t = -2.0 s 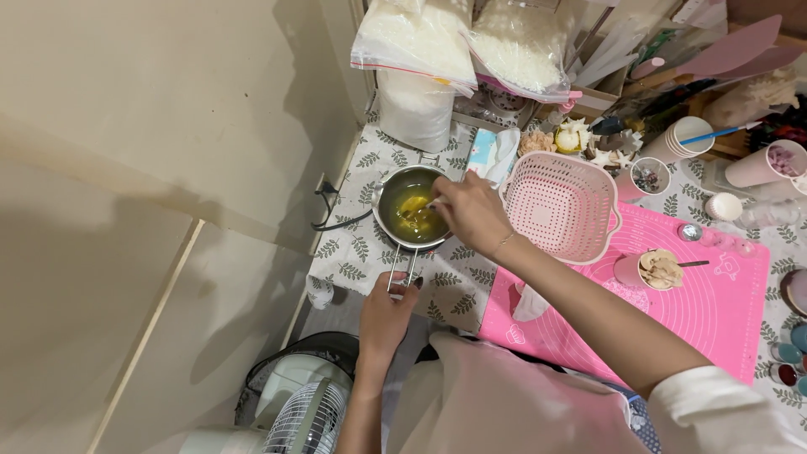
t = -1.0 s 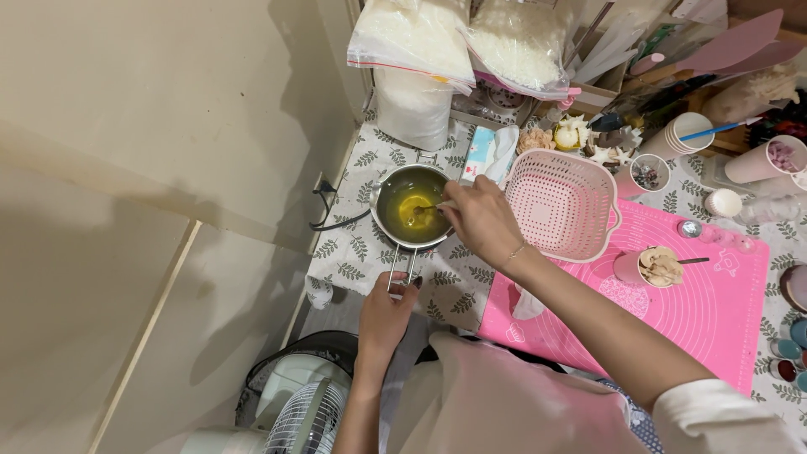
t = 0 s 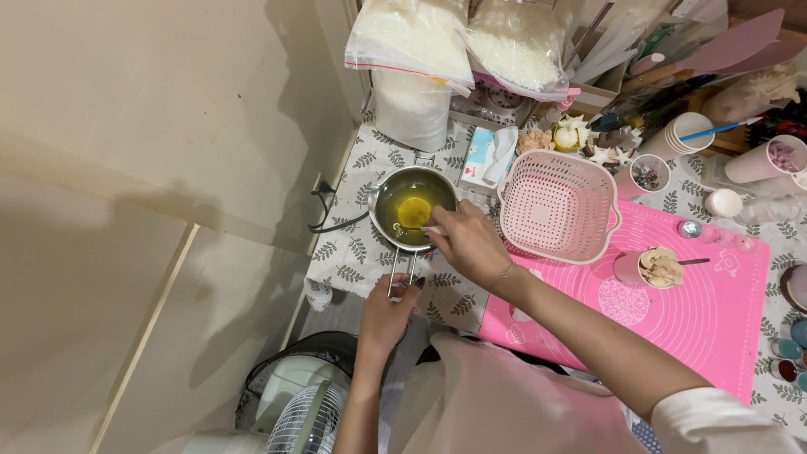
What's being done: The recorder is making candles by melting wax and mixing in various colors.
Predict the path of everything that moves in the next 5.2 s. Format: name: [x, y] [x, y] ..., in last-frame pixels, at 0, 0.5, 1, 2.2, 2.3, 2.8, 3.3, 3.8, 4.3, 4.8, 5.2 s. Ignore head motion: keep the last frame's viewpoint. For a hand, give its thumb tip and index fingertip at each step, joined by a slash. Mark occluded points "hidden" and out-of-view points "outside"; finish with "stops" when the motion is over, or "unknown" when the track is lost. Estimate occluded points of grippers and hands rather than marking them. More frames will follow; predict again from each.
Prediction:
gold spoon with white handle: [421, 228] [430, 243] [432, 244] [432, 242] [432, 241] [434, 241] [435, 240] [432, 240] [431, 233] [433, 220] [427, 221]
left hand: [417, 287]/[408, 280] [416, 279]/[414, 283] [411, 280]/[406, 291] [412, 278]/[405, 293] [412, 279]/[405, 293] [413, 279]/[382, 261] [417, 275]/[379, 244] [418, 272]/[382, 237] [406, 272]/[369, 242] [402, 273]/[362, 244] [399, 273]/[360, 246]
right hand: [429, 236]/[436, 225] [440, 248]/[446, 241] [445, 251]/[451, 240] [447, 247]/[453, 248] [448, 247]/[454, 247] [454, 242]/[458, 246] [456, 243]/[459, 245] [454, 243]/[456, 245] [452, 234]/[455, 234] [440, 222]/[447, 214] [432, 221]/[443, 215]

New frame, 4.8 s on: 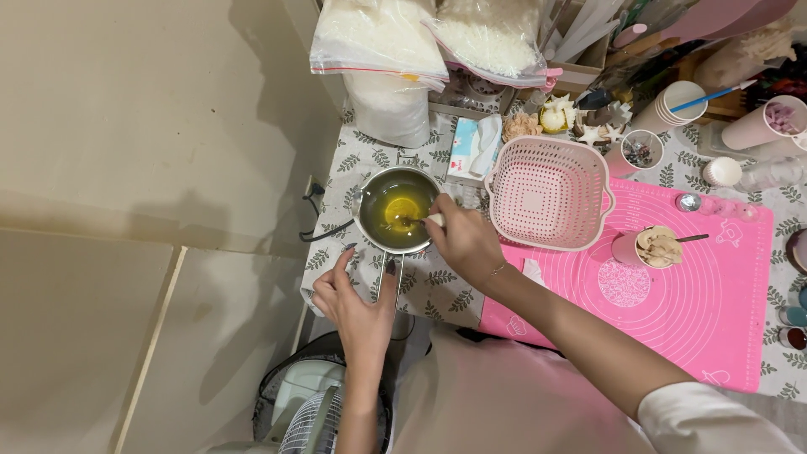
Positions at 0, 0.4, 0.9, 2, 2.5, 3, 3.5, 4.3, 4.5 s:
gold spoon with white handle: [420, 221] [415, 222] [406, 216] [402, 227] [410, 225] [620, 200] [678, 161] [422, 202] [415, 207]
left hand: [393, 277]/[350, 251] [389, 278]/[348, 253] [388, 277]/[347, 252] [389, 276]/[351, 252] [385, 278]/[349, 253] [383, 279]/[354, 252] [400, 263]/[370, 237] [372, 275]/[340, 250] [369, 274]/[337, 248]
right hand: [427, 222]/[434, 214] [419, 221]/[431, 214] [414, 214]/[426, 210] [399, 231]/[408, 218] [428, 222]/[432, 221] [621, 201]/[624, 198] [683, 175]/[694, 177] [427, 201]/[435, 191] [421, 205]/[429, 196]

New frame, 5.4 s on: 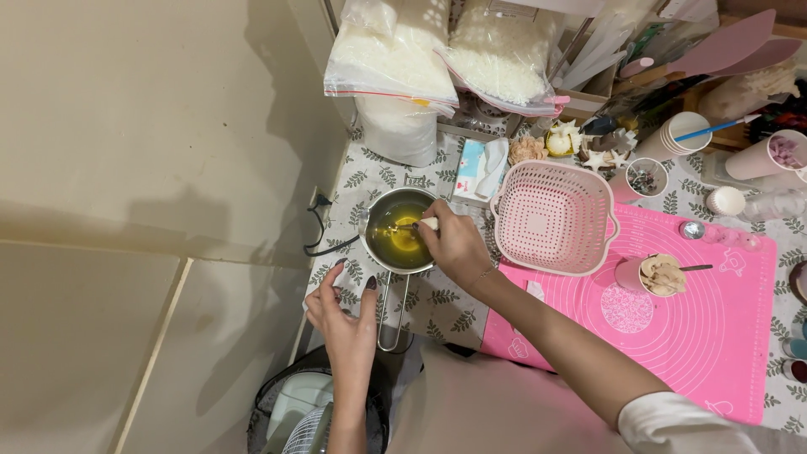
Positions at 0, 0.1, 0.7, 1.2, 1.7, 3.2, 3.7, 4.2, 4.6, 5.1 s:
gold spoon with white handle: [414, 226] [416, 226] [407, 235] [416, 234] [411, 240] [410, 241] [411, 242] [413, 242] [416, 242] [439, 238]
left hand: [373, 291]/[342, 267] [372, 292]/[341, 267] [373, 292]/[343, 266] [374, 292]/[344, 267] [373, 293]/[344, 268] [387, 286]/[365, 258] [393, 282]/[362, 256] [400, 280]/[369, 256] [390, 285]/[360, 257] [379, 293]/[349, 262]
right hand: [419, 224]/[428, 216] [420, 224]/[428, 216] [418, 233]/[424, 222] [424, 234]/[429, 227] [418, 241]/[422, 231] [429, 240]/[431, 233] [429, 242]/[432, 235] [431, 241]/[433, 235] [435, 239]/[434, 234] [466, 237]/[464, 233]

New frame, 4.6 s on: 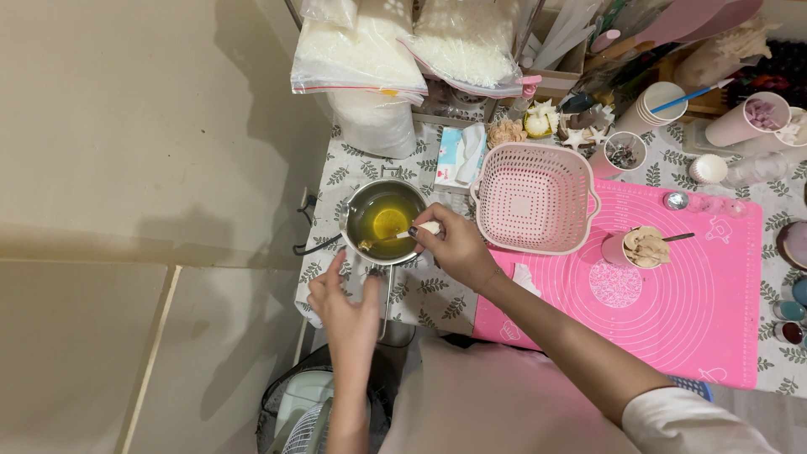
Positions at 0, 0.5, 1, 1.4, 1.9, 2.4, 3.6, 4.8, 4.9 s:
gold spoon with white handle: [398, 236] [422, 231] [670, 196] [673, 179] [671, 185] [634, 253] [565, 277] [670, 291] [671, 301]
crumpled white tissue: [525, 277] [525, 277] [525, 277] [525, 277] [525, 292] [508, 299] [520, 266] [675, 253] [670, 257]
left hand: [375, 280]/[345, 255] [365, 288]/[334, 260] [382, 285]/[355, 253] [405, 281]/[380, 247] [520, 316]/[510, 286] [497, 301]/[498, 297] [502, 285]/[500, 249] [639, 264]/[634, 242] [638, 267]/[634, 247]
right hand: [417, 232]/[417, 226] [448, 228]/[447, 223] [670, 195]/[676, 196] [683, 184]/[692, 183] [713, 216]/[706, 222] [674, 273]/[668, 273] [610, 294]/[595, 285] [705, 334]/[689, 325] [703, 334]/[689, 329]

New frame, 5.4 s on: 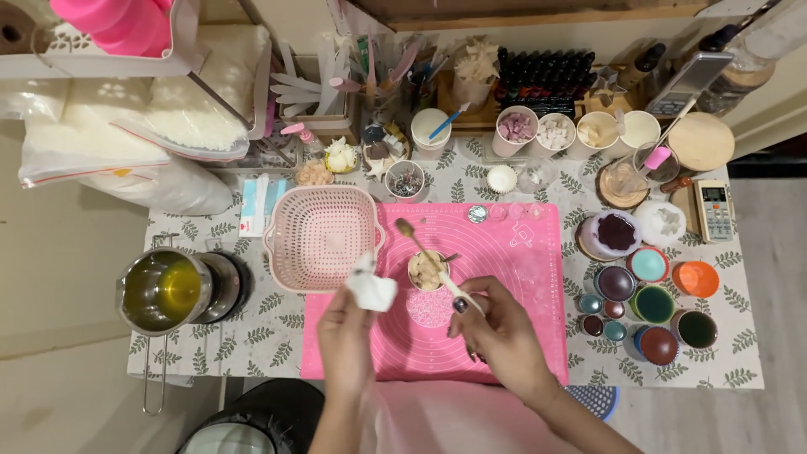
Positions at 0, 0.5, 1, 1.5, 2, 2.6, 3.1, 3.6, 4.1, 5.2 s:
gold spoon with white handle: [438, 267] [541, 239] [580, 256] [618, 257] [616, 253] [603, 248] [536, 224] [410, 289] [353, 313] [606, 433]
crumpled white tissue: [371, 289] [433, 321] [562, 280] [592, 280] [593, 274] [579, 270] [521, 259] [395, 338] [306, 372] outside
left hand: [353, 288]/[360, 274] [414, 315]/[417, 305] [427, 237]/[430, 228] [408, 224]/[416, 219] [410, 220]/[415, 219] [410, 174]/[411, 169] [465, 265]/[471, 229] [383, 334]/[389, 318] [309, 362]/[315, 351] [568, 423]/[588, 411]
right hand: [470, 313]/[464, 296] [556, 274]/[548, 272] [556, 288]/[546, 281] [596, 287]/[588, 281] [594, 284]/[587, 280] [582, 279]/[574, 274] [526, 266]/[514, 259] [417, 322]/[402, 321] [332, 356]/[329, 354] outside

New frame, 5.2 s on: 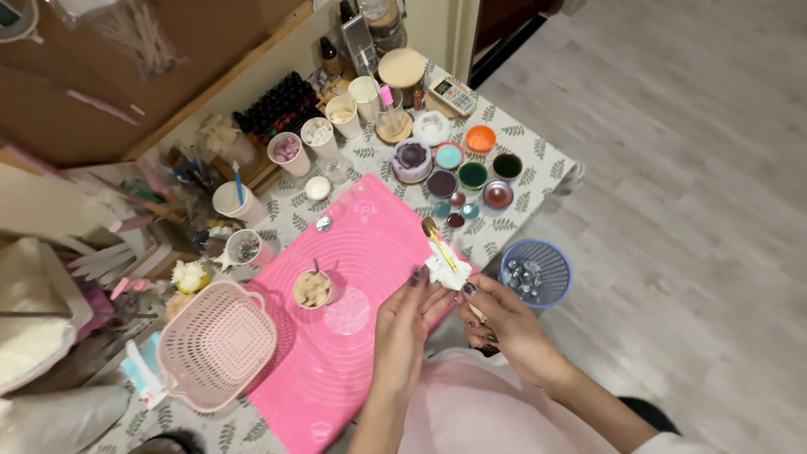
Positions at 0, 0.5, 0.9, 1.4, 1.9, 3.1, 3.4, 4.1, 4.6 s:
gold spoon with white handle: [451, 265] [471, 232] [479, 227] [464, 233] [457, 246] [448, 264] [404, 267] [357, 236] [357, 236]
crumpled white tissue: [446, 267] [454, 233] [469, 219] [452, 218] [440, 226] [408, 252] [296, 320] [332, 319] [494, 293]
left hand: [422, 283]/[436, 265] [447, 243]/[462, 234] [474, 232]/[475, 222] [450, 229]/[456, 226] [444, 235]/[448, 231] [410, 258]/[414, 258] [302, 326]/[312, 324] [327, 328]/[329, 325] [471, 284]/[469, 277]
right hand: [468, 289]/[462, 301] [498, 254]/[489, 266] [504, 248]/[495, 259] [492, 258]/[481, 267] [486, 259]/[473, 265] [481, 279]/[473, 287] [431, 277]/[428, 279] [367, 326]/[357, 297] [504, 306]/[497, 299]

